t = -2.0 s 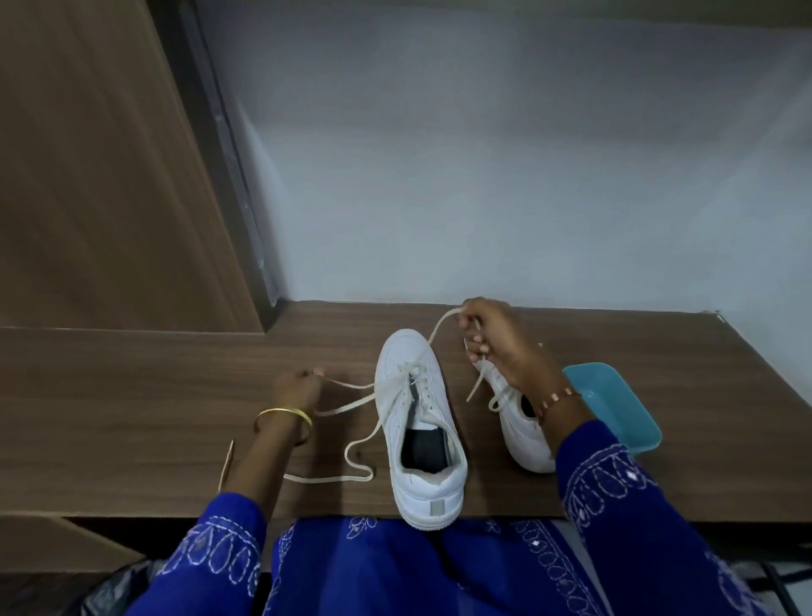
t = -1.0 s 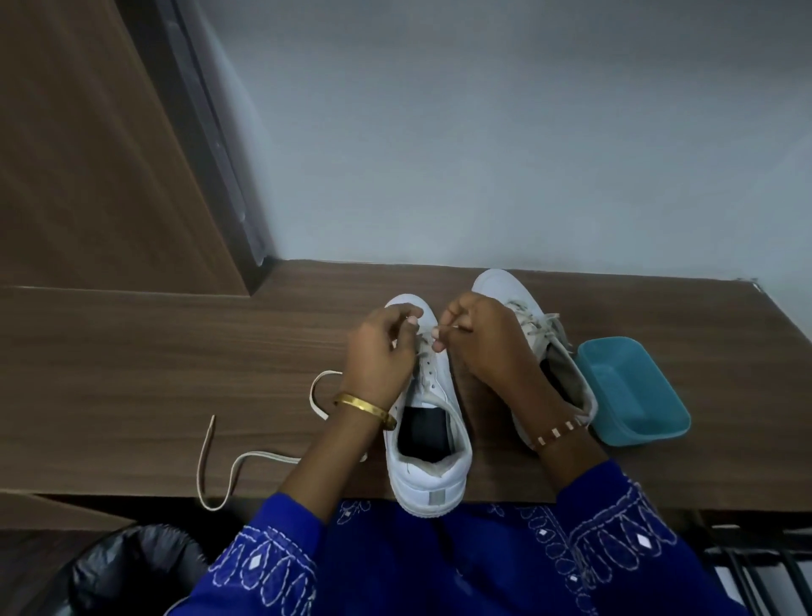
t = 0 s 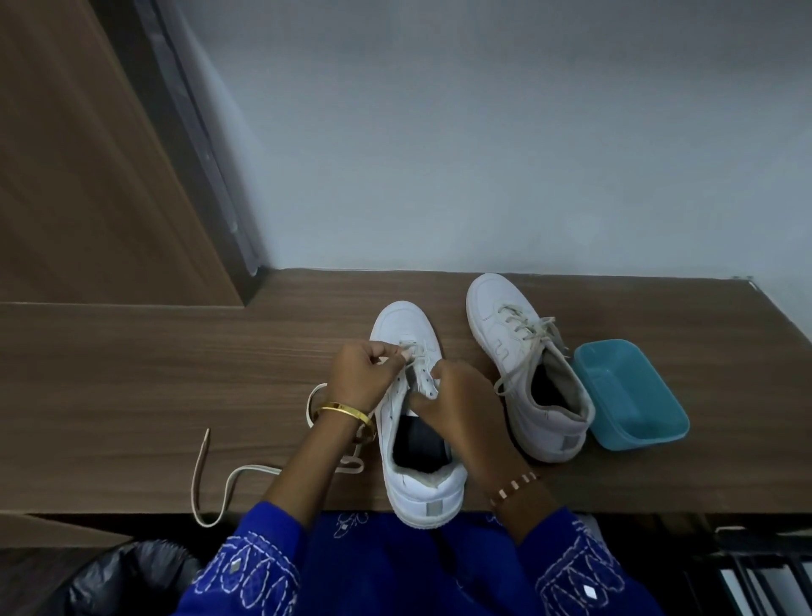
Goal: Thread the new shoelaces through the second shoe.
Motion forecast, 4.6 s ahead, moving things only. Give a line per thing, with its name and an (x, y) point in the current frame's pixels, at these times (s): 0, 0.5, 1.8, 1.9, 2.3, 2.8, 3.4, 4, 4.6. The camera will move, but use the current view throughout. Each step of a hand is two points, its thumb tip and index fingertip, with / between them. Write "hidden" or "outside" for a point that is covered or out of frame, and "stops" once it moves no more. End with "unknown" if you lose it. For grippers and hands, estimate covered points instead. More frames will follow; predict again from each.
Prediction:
cream shoelace: (406, 358) (415, 362) (422, 367) (422, 368) (426, 367) (423, 363) (412, 366) stops
right hand: (412, 384)/(430, 374) (428, 386)/(448, 402) (429, 385)/(448, 395) (430, 385)/(447, 394) (440, 359)/(442, 375) (473, 344)/(460, 345) (440, 363)/(436, 366) (447, 357)/(440, 340) (459, 337)/(458, 314)

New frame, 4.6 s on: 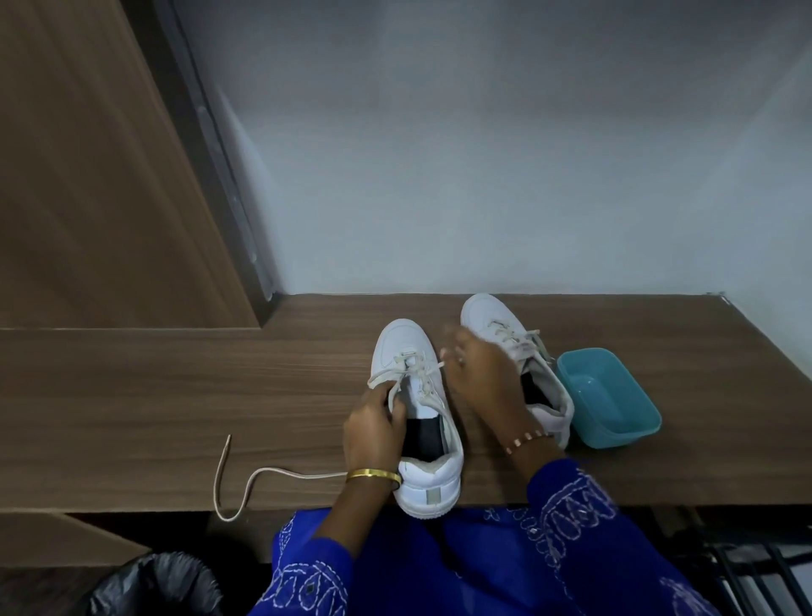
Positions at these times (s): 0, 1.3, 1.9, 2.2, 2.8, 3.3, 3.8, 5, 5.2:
cream shoelace: (414, 372) (413, 373) (400, 373) (400, 376) (395, 375) (377, 391) (389, 382) (398, 380) (380, 397)
left hand: (393, 394)/(394, 383) (387, 385)/(387, 380) (380, 396)/(391, 395) (382, 394)/(394, 389) (376, 378)/(380, 384) (314, 397)/(314, 389) (352, 381)/(353, 380) (376, 399)/(385, 398) (318, 434)/(322, 424)
right hand: (450, 345)/(450, 327) (456, 349)/(445, 346) (415, 380)/(406, 380) (407, 383)/(404, 385) (411, 377)/(406, 375) (423, 398)/(437, 401) (434, 413)/(440, 403) stops

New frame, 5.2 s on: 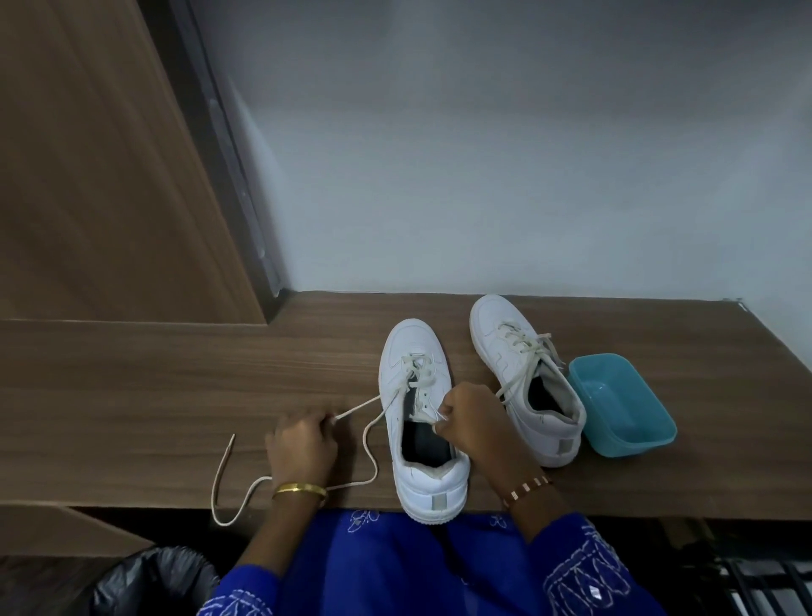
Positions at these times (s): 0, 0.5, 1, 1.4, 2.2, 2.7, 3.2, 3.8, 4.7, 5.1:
cream shoelace: (387, 399) (392, 399) (390, 400) (403, 387) (393, 387) (367, 393) (386, 390) (401, 376) (423, 372) (425, 371)
left hand: (323, 435)/(328, 424) (370, 403)/(369, 412) (370, 392)/(360, 431) (380, 392)/(381, 403) (358, 350)/(368, 353) (345, 348)/(355, 335) (330, 374)/(339, 359) (387, 340)/(400, 344) (411, 356)/(425, 374) (423, 363)/(428, 358)
right hand: (438, 418)/(446, 413) (436, 418)/(445, 410) (438, 420)/(448, 418) (437, 417)/(444, 410) (428, 382)/(433, 381) (359, 410)/(360, 416) (408, 344)/(413, 371) (422, 337)/(414, 341) (438, 347)/(434, 347) (441, 348)/(440, 350)

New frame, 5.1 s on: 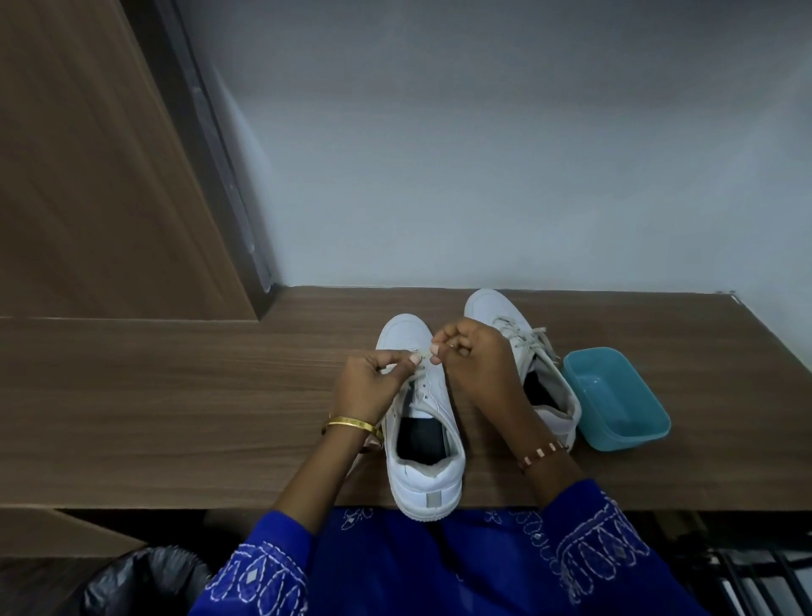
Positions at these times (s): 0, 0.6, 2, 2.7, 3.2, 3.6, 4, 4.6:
cream shoelace: (419, 367) (408, 372) (420, 371) (421, 371) (423, 373) (426, 372) (426, 373) (430, 380)
left hand: (417, 359)/(422, 354) (415, 372)/(414, 381) (412, 373)/(418, 385) (420, 380)/(426, 381) (407, 374)/(403, 380) (419, 381)/(413, 390) (420, 379)/(426, 379) (416, 383)/(428, 383)
right hand: (435, 344)/(434, 346) (414, 407)/(419, 379) (453, 389)/(447, 386) (450, 391)/(444, 390) stops

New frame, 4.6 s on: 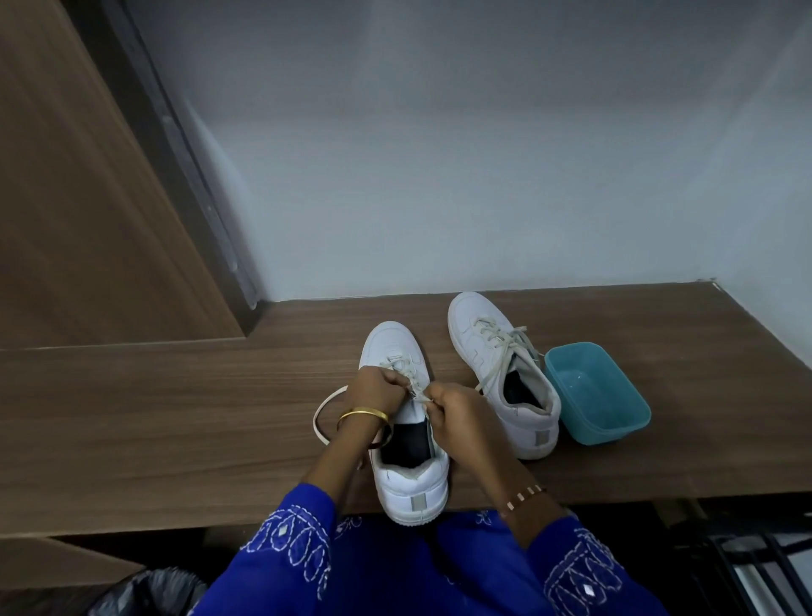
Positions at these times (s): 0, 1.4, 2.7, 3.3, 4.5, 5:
cream shoelace: (411, 385) (408, 380) (406, 383) (405, 381) (386, 387) (384, 386)
left hand: (398, 388)/(410, 388) (401, 391)/(385, 383) (383, 397)/(380, 409) (383, 395)/(380, 409) (372, 409)/(372, 408) (369, 397)/(377, 400)
right hand: (430, 392)/(428, 398) (513, 309)/(507, 311) (532, 331)/(528, 327) (483, 354)/(477, 360) (392, 394)/(390, 399) (387, 390)/(385, 395)

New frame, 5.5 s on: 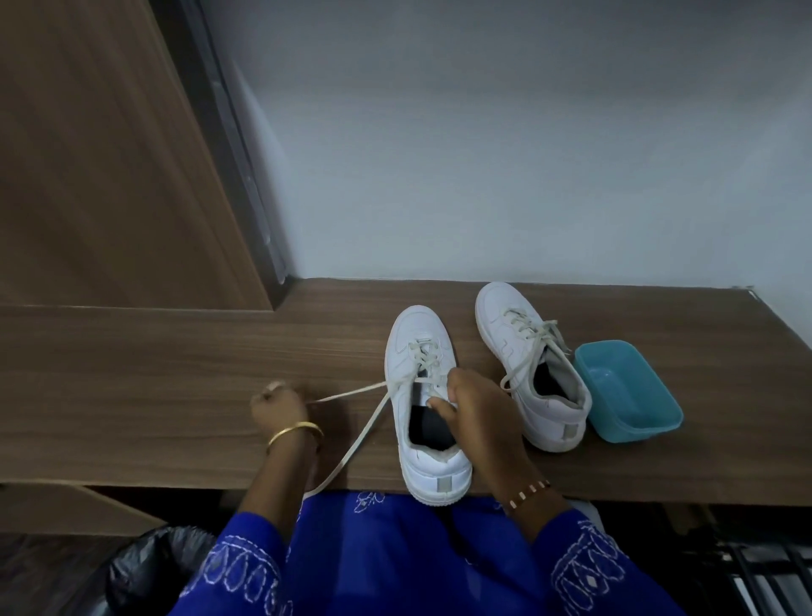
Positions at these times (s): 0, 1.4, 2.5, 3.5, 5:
cream shoelace: (391, 385) (389, 388) (402, 383) (400, 390) (423, 354)
left hand: (281, 388)/(289, 380) (303, 413)/(307, 414) (386, 407)/(384, 408) (369, 371)/(374, 360) (370, 363)/(365, 343)
right hand: (434, 412)/(456, 403) (436, 396)/(455, 401) (435, 398)/(456, 402) (414, 390)/(403, 402) (487, 356)/(466, 345)

